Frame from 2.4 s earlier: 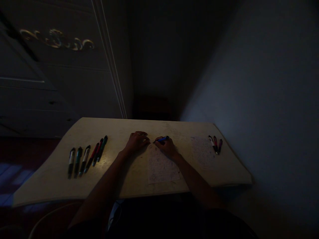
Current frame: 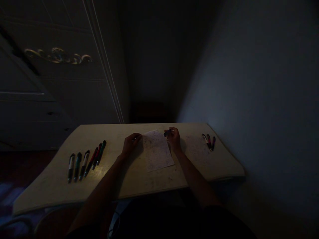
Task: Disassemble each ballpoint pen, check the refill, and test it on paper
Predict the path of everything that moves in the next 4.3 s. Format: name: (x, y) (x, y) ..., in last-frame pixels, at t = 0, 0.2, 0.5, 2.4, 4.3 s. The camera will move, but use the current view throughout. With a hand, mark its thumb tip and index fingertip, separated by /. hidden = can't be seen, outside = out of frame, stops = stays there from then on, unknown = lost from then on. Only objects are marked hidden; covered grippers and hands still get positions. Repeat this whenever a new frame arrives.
blue ballpoint pen: (168, 133) (169, 134) (171, 139) (179, 159) (216, 148)
scribbled paper sheet: (158, 150) (158, 149) (156, 147) (160, 158) (160, 160)
left hand: (141, 136)/(142, 137) (140, 136)/(141, 137) (139, 136)/(139, 137) (145, 155)/(142, 150) (145, 158)/(145, 159)
right hand: (168, 131)/(170, 129) (167, 131)/(170, 130) (165, 134)/(165, 133) (174, 153)/(175, 138) (211, 145)/(214, 146)

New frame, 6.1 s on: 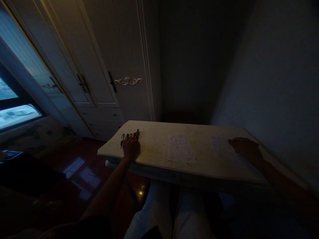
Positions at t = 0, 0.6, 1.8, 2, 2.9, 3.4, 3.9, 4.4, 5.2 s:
scribbled paper sheet: (180, 148) (180, 148) (169, 144) (167, 144) (173, 156) (173, 156) hidden hidden hidden
scribbled paper sheet: (223, 148) (223, 148) (223, 148) (223, 148) (212, 153) (183, 145) (179, 147) (183, 147) (182, 153)
green ballpoint pen (barrel): (138, 134) (139, 136) (166, 138) (166, 139) (173, 142) (166, 137) (163, 137) (172, 138) (182, 131)
left hand: (137, 141)/(138, 142) (138, 140)/(137, 140) (160, 140)/(159, 142) (158, 140)/(159, 143) (162, 143)/(162, 143) (160, 141)/(161, 141) (156, 142)/(157, 143) (163, 143)/(164, 145) (173, 130)/(172, 131)
right hand: (228, 140)/(230, 145) (198, 150)/(198, 155) (173, 161)/(175, 152) (175, 160)/(177, 149) (218, 161)/(216, 160) (196, 162)/(188, 156) (178, 165)/(179, 157) (178, 167)/(181, 157) (181, 127)/(179, 131)

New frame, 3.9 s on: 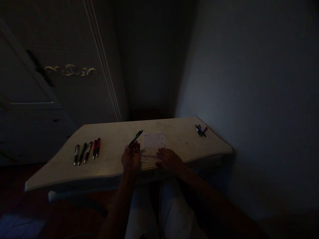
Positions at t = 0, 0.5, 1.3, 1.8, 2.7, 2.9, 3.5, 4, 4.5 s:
green ballpoint pen (barrel): (136, 138) (145, 137) (155, 127) (150, 128) (152, 126) (152, 126) (148, 128) stops
left hand: (128, 146)/(130, 146) (137, 145)/(138, 146) (146, 128)/(144, 130) (146, 124)/(144, 126) (147, 127)/(144, 127) (148, 127)/(145, 127) (141, 124)/(142, 129) stops
right hand: (156, 163)/(156, 154) (156, 165)/(157, 154) (154, 124)/(152, 129) (155, 121)/(154, 130) (159, 119)/(162, 128) (158, 120)/(161, 129) (155, 126)/(157, 128) (157, 123)/(156, 128) (156, 127)/(156, 127)

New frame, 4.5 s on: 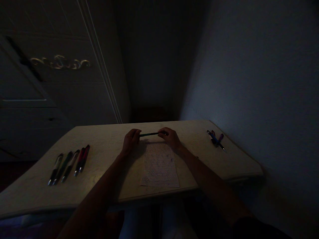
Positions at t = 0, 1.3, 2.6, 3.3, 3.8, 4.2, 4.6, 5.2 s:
left hand: (140, 130)/(141, 132) (138, 128)/(138, 138) (139, 130)/(141, 129) (143, 139)/(145, 138) (148, 143)/(149, 142) (148, 141)/(149, 140) (147, 141)/(149, 141) (143, 138)/(146, 139)
right hand: (158, 134)/(158, 134) (161, 132)/(161, 131) (164, 133)/(162, 132) (163, 133)/(161, 132) (163, 134)/(161, 132) (160, 136)/(158, 135) (162, 135)/(160, 135) (164, 133)/(162, 133)

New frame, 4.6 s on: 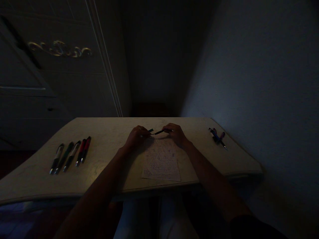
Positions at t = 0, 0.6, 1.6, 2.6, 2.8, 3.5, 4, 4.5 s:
dark pen grip section: (160, 131) (163, 130) (157, 131) (156, 133) stops
left hand: (149, 135)/(151, 136) (145, 132)/(148, 133) (152, 133)/(152, 133) (148, 129)/(151, 128) (151, 131)/(152, 131) (151, 129)/(148, 138) (152, 130)/(149, 137) (152, 133)/(155, 132)
right hand: (164, 130)/(162, 130) (166, 129)/(164, 129) (158, 129)/(159, 135) (155, 133)/(153, 135) (156, 135)/(155, 136) (153, 137)/(152, 138) (153, 136)/(150, 135) (158, 135)/(154, 136)

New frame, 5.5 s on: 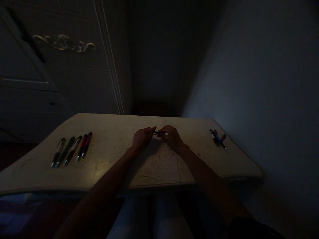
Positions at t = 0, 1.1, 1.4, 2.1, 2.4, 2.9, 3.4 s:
left hand: (155, 128)/(152, 135) (152, 128)/(151, 135) (152, 128)/(151, 135) (152, 128)/(151, 136) (152, 129)/(151, 136) (150, 132)/(152, 132) (149, 133)/(152, 131)
right hand: (156, 135)/(156, 135) (161, 126)/(161, 134) (158, 131)/(160, 131) (159, 128)/(160, 133) (162, 130)/(162, 129) (165, 133)/(161, 133) (163, 133)/(159, 129)

